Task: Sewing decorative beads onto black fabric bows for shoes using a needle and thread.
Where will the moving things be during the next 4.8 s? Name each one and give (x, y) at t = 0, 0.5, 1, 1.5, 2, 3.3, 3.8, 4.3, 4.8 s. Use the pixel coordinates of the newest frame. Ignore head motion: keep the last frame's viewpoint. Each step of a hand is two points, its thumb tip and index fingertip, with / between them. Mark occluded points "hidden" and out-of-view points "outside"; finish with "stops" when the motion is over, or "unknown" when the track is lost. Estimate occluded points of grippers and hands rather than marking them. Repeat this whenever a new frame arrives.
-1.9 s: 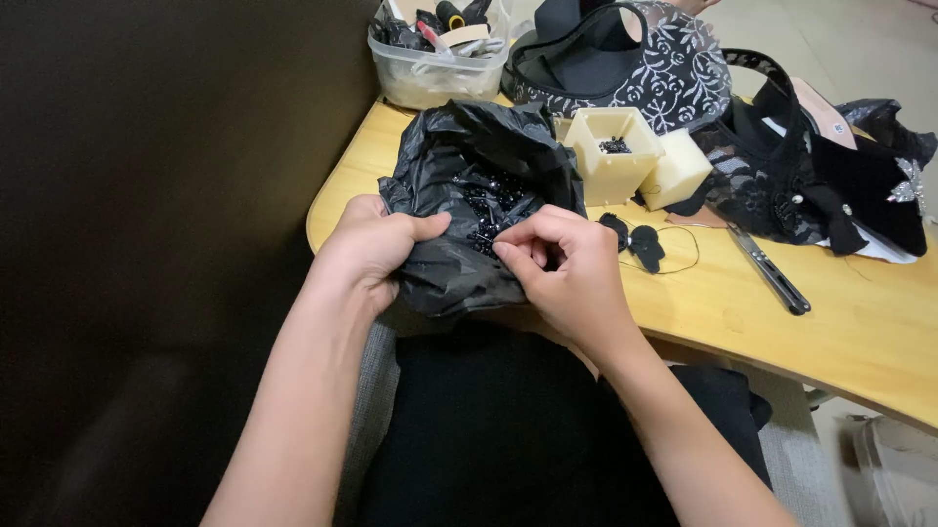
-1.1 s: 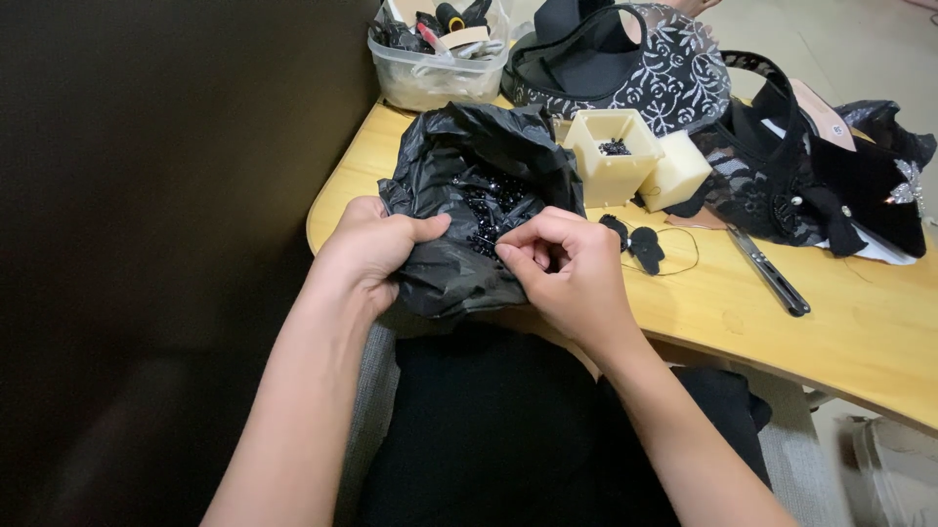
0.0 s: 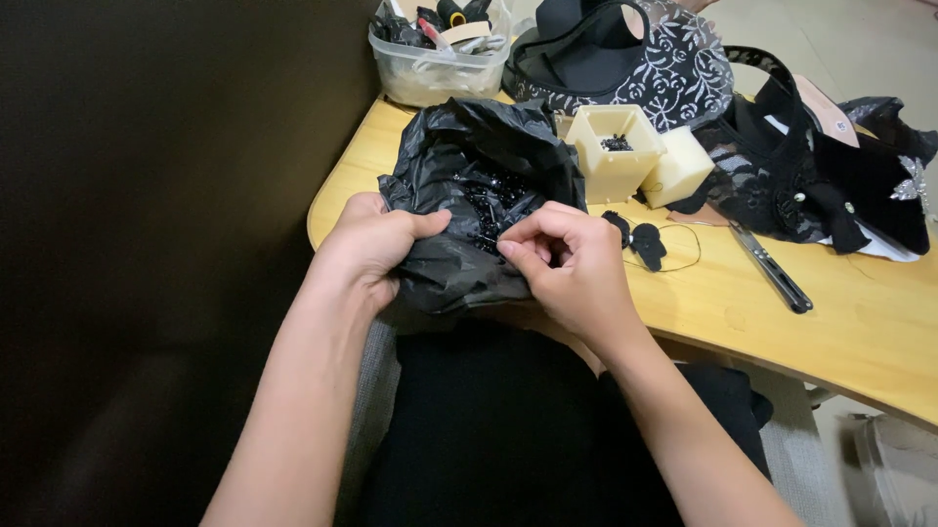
black plastic bag of beads: (481, 201) (481, 200) (478, 199) (495, 167) (504, 133) stops
black fabric butterfly bow: (635, 240) (635, 240) (635, 240) hidden hidden (619, 220) (536, 214) (568, 264) (623, 258)
sewing needle with black thread: (488, 239) (490, 244) (491, 231) (660, 155) (741, 149) outside (864, 189) (640, 198) (661, 219)
left hand: (441, 211)/(433, 211) (438, 213)/(430, 212) (442, 209)/(430, 210) (481, 120)/(451, 65) (745, 131)/(759, 139) (627, 121)/(642, 136) (572, 120)/(590, 138) (616, 204)/(626, 219) (619, 239)/(619, 234)
right hand: (506, 248)/(496, 246) (508, 248)/(499, 247) (498, 243)/(498, 234) (676, 157)/(654, 178) (754, 160)/(716, 142) outside (859, 200)/(852, 203) (645, 211)/(635, 239) (677, 224)/(661, 237)

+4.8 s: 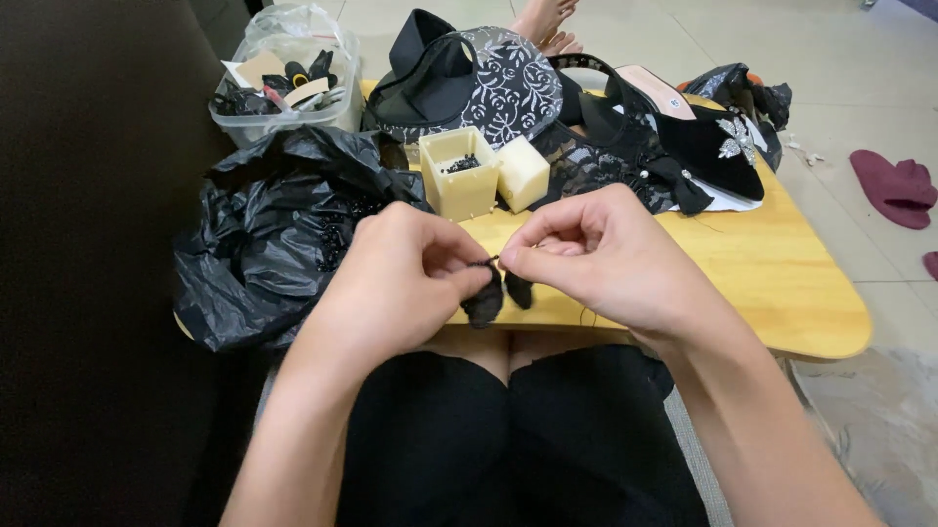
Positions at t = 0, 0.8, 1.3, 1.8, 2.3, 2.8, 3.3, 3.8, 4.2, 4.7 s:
black fabric butterfly bow: (494, 291) (548, 238) (551, 240) (562, 255) (555, 245) (555, 245) (560, 250) (553, 246) (402, 190) (252, 202)
sewing needle with black thread: (497, 258) (542, 215) (546, 214) (565, 218) (554, 214) (547, 215) (552, 216) (548, 214) (590, 213) (668, 178)
left hand: (469, 282)/(473, 276) (532, 233)/(532, 220) (531, 235)/(534, 227) (552, 233)/(549, 234) (536, 226)/(543, 225) (533, 226)/(540, 225) (546, 235)/(547, 224) (536, 235)/(539, 224) (375, 213)/(376, 200) (213, 214)/(207, 211)
right hand: (510, 260)/(502, 273) (557, 223)/(551, 225) (565, 220)/(564, 227) (573, 226)/(569, 229) (572, 224)/(570, 227) (569, 221)/(568, 223) (572, 225)/(571, 227) (572, 224)/(569, 223) (612, 213)/(602, 218) (682, 182)/(674, 188)

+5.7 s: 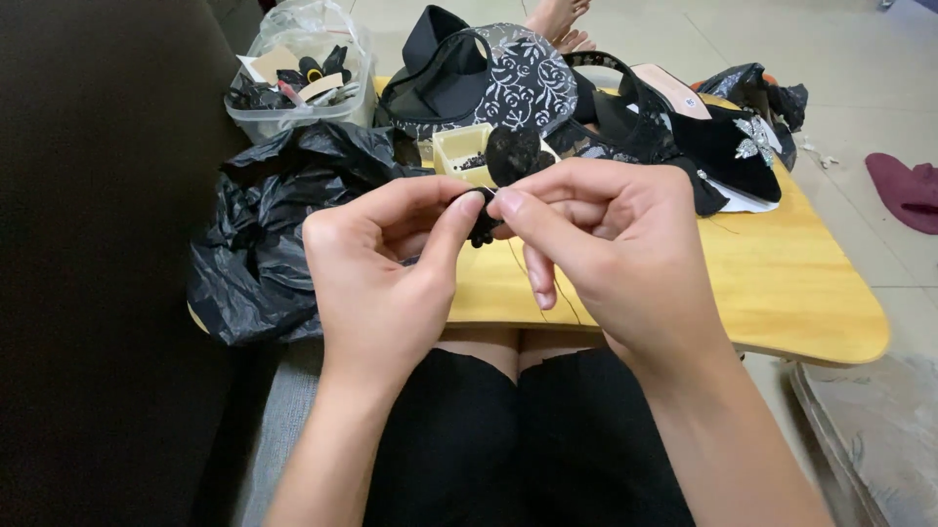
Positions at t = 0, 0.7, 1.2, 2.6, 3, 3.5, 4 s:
black fabric butterfly bow: (495, 187) (499, 194) (499, 193) (502, 193) (529, 218) (461, 200) (382, 195)
sewing needle with black thread: (492, 192) (497, 195) (499, 195) (495, 210) (621, 179) (730, 151) (675, 180)
left hand: (470, 208)/(471, 194) (477, 206)/(477, 187) (478, 207)/(477, 189) (467, 212)/(469, 191) (489, 229)/(501, 211) (427, 210)/(456, 192) (355, 209)/(390, 190)
right hand: (508, 206)/(495, 221) (518, 209)/(506, 226) (520, 209)/(508, 226) (548, 158)/(568, 160) (531, 219)/(501, 209) (736, 140)/(725, 167) (676, 184)/(669, 204)

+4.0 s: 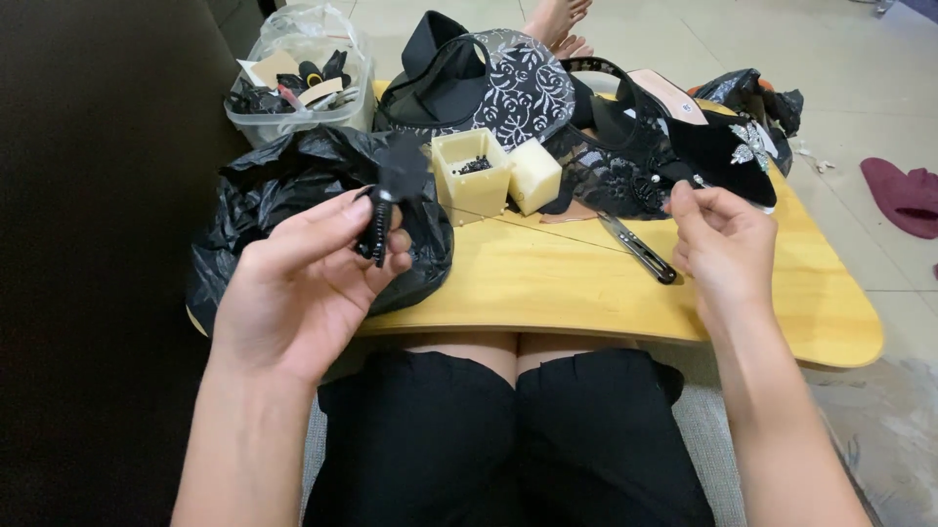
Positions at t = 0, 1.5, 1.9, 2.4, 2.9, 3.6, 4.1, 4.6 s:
black fabric butterfly bow: (387, 198) (507, 242) (507, 243) (519, 249) (527, 254) (538, 257) (525, 262) (407, 274)
sewing needle with black thread: (680, 184) hidden (571, 181) (547, 203) (548, 211) (543, 215) (532, 220) (749, 133)
left hand: (360, 211)/(396, 192) (492, 209)/(505, 206) (484, 202)/(509, 203) (500, 209)/(530, 215) (506, 216)/(540, 219) (519, 222)/(541, 219) (512, 226)/(525, 226) (405, 242)/(406, 249)
right hand: (681, 188)/(673, 208) (541, 255)/(534, 256) (589, 178)/(549, 205) (560, 217)/(559, 211) (558, 223)/(561, 219) (548, 239)/(549, 217) (545, 252)/(535, 197) (757, 133)/(750, 134)

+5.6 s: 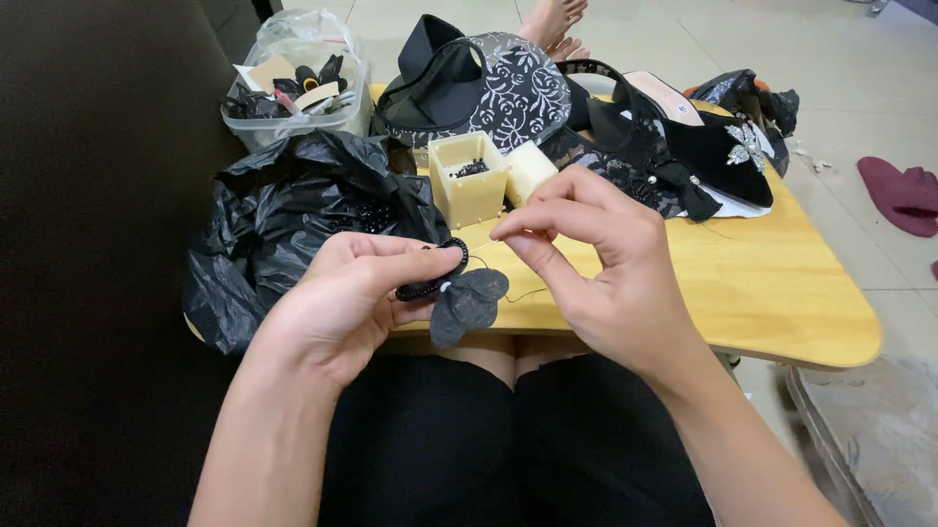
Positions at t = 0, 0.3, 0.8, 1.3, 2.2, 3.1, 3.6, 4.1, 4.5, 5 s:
black fabric butterfly bow: (450, 290) (451, 290) (453, 290) (455, 292) (466, 297) (489, 253) (454, 230) (370, 213) (421, 227) (509, 259)
sewing needle with black thread: (488, 242) (489, 241) (490, 244) (489, 247) (486, 259) (490, 236) (534, 234) (699, 249) hidden hidden
left hand: (448, 258)/(459, 267) (451, 258)/(460, 269) (452, 258)/(463, 269) (456, 261)/(464, 271) (464, 263)/(476, 271) (465, 224)/(460, 231) (424, 218)/(418, 203) (338, 203)/(312, 185) (396, 219)/(371, 193) (498, 259)/(475, 217)
right hand: (516, 243)/(497, 240) (517, 243)/(497, 240) (519, 245)/(500, 244) (518, 246)/(501, 246) (509, 267)/(486, 255) (492, 256)/(503, 241) (545, 246)/(541, 242) (714, 254)/(722, 256) (703, 247)/(736, 215) (527, 251)/(506, 273)

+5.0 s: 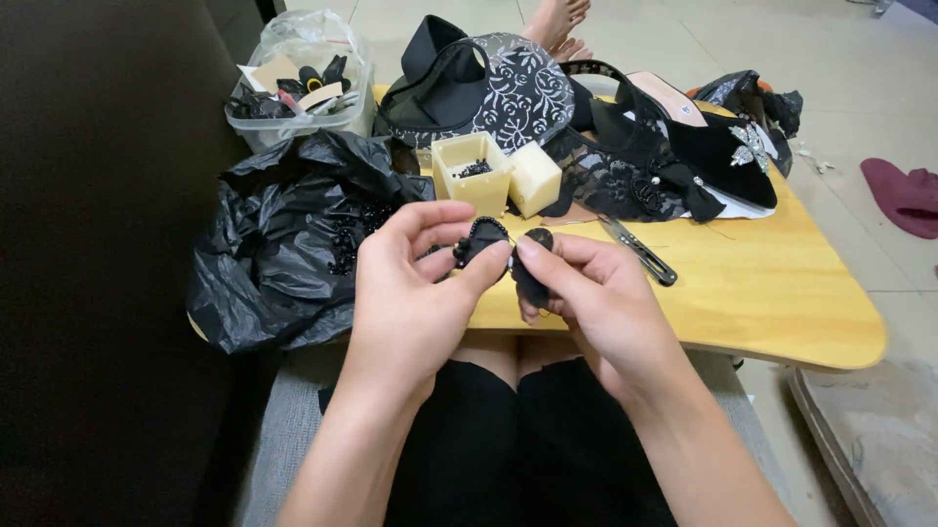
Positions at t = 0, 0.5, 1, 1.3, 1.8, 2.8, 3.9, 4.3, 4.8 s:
black fabric butterfly bow: (509, 258) (527, 280) (513, 275) (510, 277) (423, 248) (290, 234) (535, 213) (549, 242) (552, 250)
left hand: (498, 258)/(475, 216) (442, 186)/(488, 260) (462, 212)/(486, 265) (486, 251)/(494, 263) (400, 232)/(396, 239) (255, 216)/(267, 222) (476, 191)/(510, 231) (529, 265)/(544, 251) (543, 278)/(548, 257)
right hand: (527, 249)/(506, 271) (543, 255)/(534, 277) (524, 258)/(514, 269) (520, 261)/(508, 269) (649, 211)/(649, 250) (739, 176)/(736, 182) (566, 200)/(574, 225) (582, 230)/(569, 239) (584, 236)/(570, 246)

